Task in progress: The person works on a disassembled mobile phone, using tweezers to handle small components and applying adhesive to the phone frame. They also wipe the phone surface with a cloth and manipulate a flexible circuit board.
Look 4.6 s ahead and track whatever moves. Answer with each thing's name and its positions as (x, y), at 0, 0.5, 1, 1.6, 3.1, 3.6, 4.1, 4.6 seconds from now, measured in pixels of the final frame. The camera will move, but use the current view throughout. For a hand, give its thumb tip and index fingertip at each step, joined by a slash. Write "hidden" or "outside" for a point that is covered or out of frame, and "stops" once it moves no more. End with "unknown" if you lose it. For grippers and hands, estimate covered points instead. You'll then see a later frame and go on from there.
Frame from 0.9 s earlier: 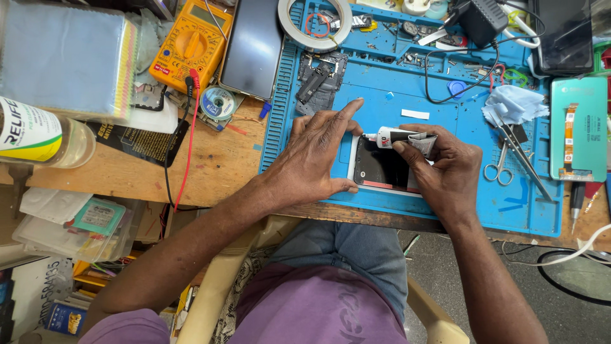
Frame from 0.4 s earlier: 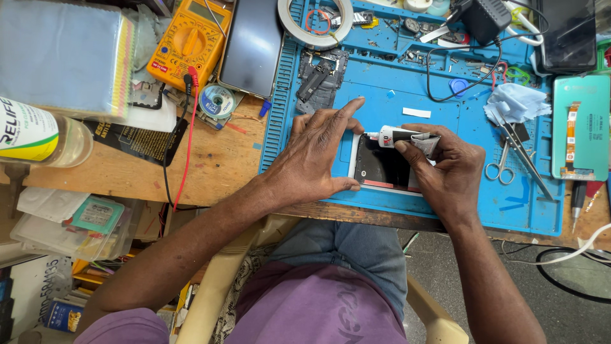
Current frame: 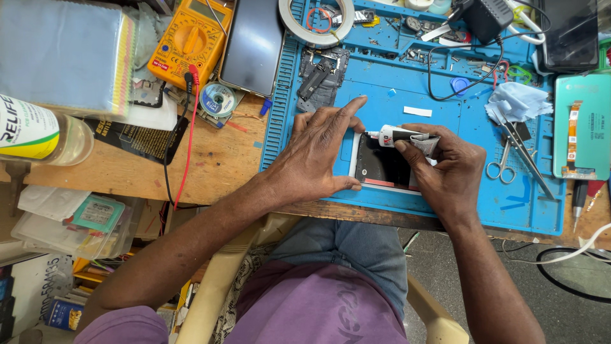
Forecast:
white and black glue tube: (403, 138) (403, 138) (405, 140) (407, 140) (413, 139) (420, 142) (429, 145) (437, 149)
left hand: (358, 195)/(362, 98) (358, 188)/(363, 93) (359, 189)/(367, 96) (357, 186)/(369, 103) (362, 183)/(373, 108) (364, 182)/(373, 110) (364, 182)/(374, 113) (362, 181)/(374, 115)
right hand: (400, 143)/(408, 126) (400, 144)/(409, 128) (402, 145)/(410, 129) (403, 145)/(413, 129) (408, 143)/(418, 130) (416, 145)/(424, 132) (425, 149)/(433, 136) (433, 152)/(441, 140)

